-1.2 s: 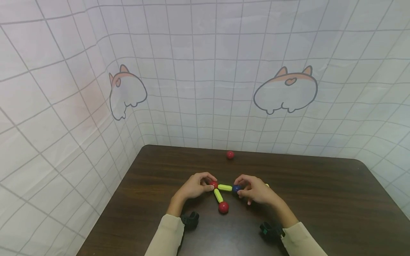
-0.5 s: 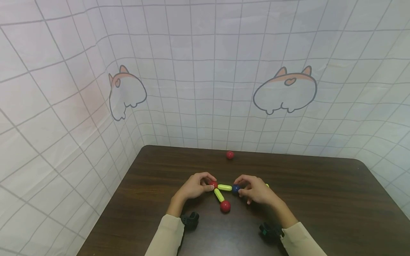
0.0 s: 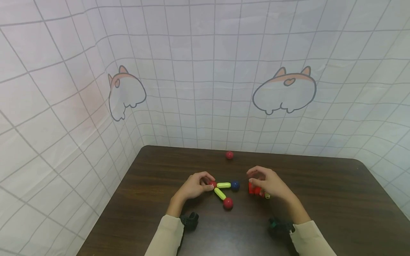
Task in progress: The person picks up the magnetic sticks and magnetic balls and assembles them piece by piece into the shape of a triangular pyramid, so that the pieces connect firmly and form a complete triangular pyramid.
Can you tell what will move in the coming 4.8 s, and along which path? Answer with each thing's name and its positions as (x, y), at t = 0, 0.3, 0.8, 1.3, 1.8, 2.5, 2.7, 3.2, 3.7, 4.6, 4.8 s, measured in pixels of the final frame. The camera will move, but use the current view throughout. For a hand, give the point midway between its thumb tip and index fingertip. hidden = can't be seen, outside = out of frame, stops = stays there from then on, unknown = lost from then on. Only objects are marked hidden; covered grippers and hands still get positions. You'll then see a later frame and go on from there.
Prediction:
yellow magnetic stick: (267, 195) (267, 195) (267, 195) (267, 191) (273, 191) (275, 192) (276, 192) (277, 191) (276, 188) (264, 183) (260, 183)
right hand: (246, 176) (260, 170) (263, 183) (262, 186) (266, 185) (269, 186) (270, 187) (271, 186) (270, 184) (260, 178) (256, 179)

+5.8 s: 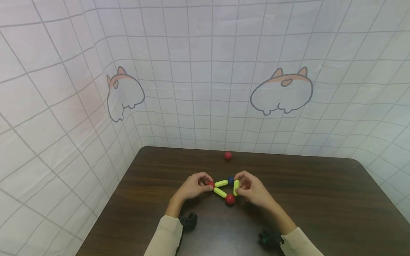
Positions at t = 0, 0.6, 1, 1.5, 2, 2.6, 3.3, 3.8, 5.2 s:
yellow magnetic stick: (236, 188) (231, 186) (231, 187) (231, 187) (231, 188) (230, 189) (230, 189) (230, 186) (229, 183)
right hand: (233, 183) (229, 182) (228, 182) (229, 181) (230, 183) (229, 185) (229, 186) (233, 183) (259, 181)

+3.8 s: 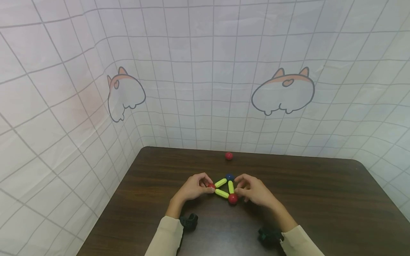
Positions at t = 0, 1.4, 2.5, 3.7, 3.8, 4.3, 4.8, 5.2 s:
red magnetic stick: hidden (265, 188) (263, 179) (245, 180) (243, 181) (238, 184) (237, 186) (235, 187)
right hand: (234, 184) (260, 181) (257, 174) (241, 177) (240, 178) (234, 182) stops

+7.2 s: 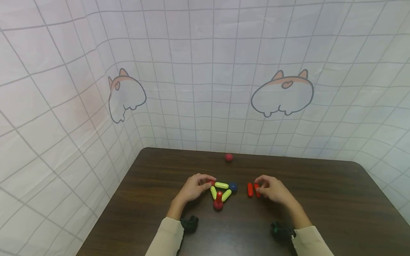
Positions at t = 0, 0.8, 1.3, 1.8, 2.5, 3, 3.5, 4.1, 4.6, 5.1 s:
yellow magnetic stick: (226, 195) (223, 191) (224, 190) (223, 192) (223, 193) (222, 193) (222, 194) (220, 193) (216, 195) (213, 194)
red magnetic stick: (219, 197) (213, 189) (213, 188) (212, 186) (211, 185) (211, 186) (210, 184) (211, 182) stops
red magnetic stick: (257, 190) (261, 187) (260, 179) (250, 178) (238, 183) (235, 188) (234, 190) (231, 194) (224, 198) (219, 199)
right hand: (253, 184) (257, 183) (256, 175) (246, 175) (236, 180) (232, 185) (231, 187) (241, 181) (245, 187) (247, 190)

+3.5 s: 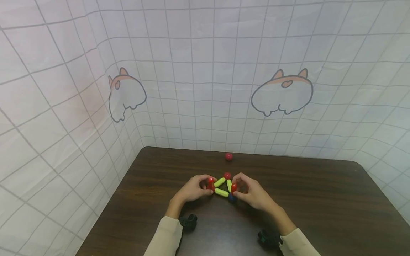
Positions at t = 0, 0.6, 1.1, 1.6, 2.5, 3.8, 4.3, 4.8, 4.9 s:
yellow magnetic stick: (222, 193) (219, 192) (216, 194) (213, 193) (215, 195) (216, 195) (216, 195) (216, 188) (215, 188)
red magnetic stick: (210, 183) (210, 181) (210, 180) (210, 178) (214, 178) (216, 177) (216, 177) (219, 174) (219, 173)
red magnetic stick: (234, 188) (230, 193) (223, 197) (218, 198) (217, 197) (218, 197) (217, 197) (211, 192) (210, 190)
red magnetic stick: (250, 189) (250, 189) (250, 190) (253, 192) (249, 186) (238, 186) (238, 187) (235, 190) (234, 190)
right hand: (231, 186) (240, 181) (245, 186) (247, 189) (245, 182) (235, 183) (235, 185) (231, 189) (230, 189)

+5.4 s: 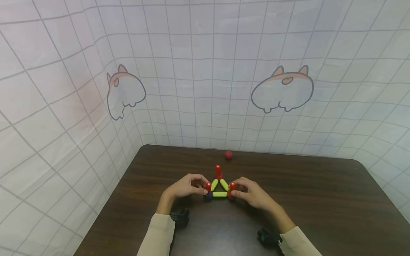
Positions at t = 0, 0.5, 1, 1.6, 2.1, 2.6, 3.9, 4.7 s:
yellow magnetic stick: (214, 185) (217, 182) (218, 182) (220, 182) (220, 182) (221, 181) (222, 188) (220, 188)
red magnetic stick: (218, 171) (221, 169) (223, 169) (225, 170) (227, 171) (231, 174) (228, 186) (226, 188)
red magnetic stick: (208, 188) (212, 183) (214, 183) (216, 182) (215, 181) (215, 179) (215, 182) (215, 182)
red magnetic stick: (231, 187) (230, 185) (227, 184) (228, 185) (228, 187) (224, 189) (215, 194) (215, 194)
left hand: (207, 186) (210, 184) (212, 183) stops

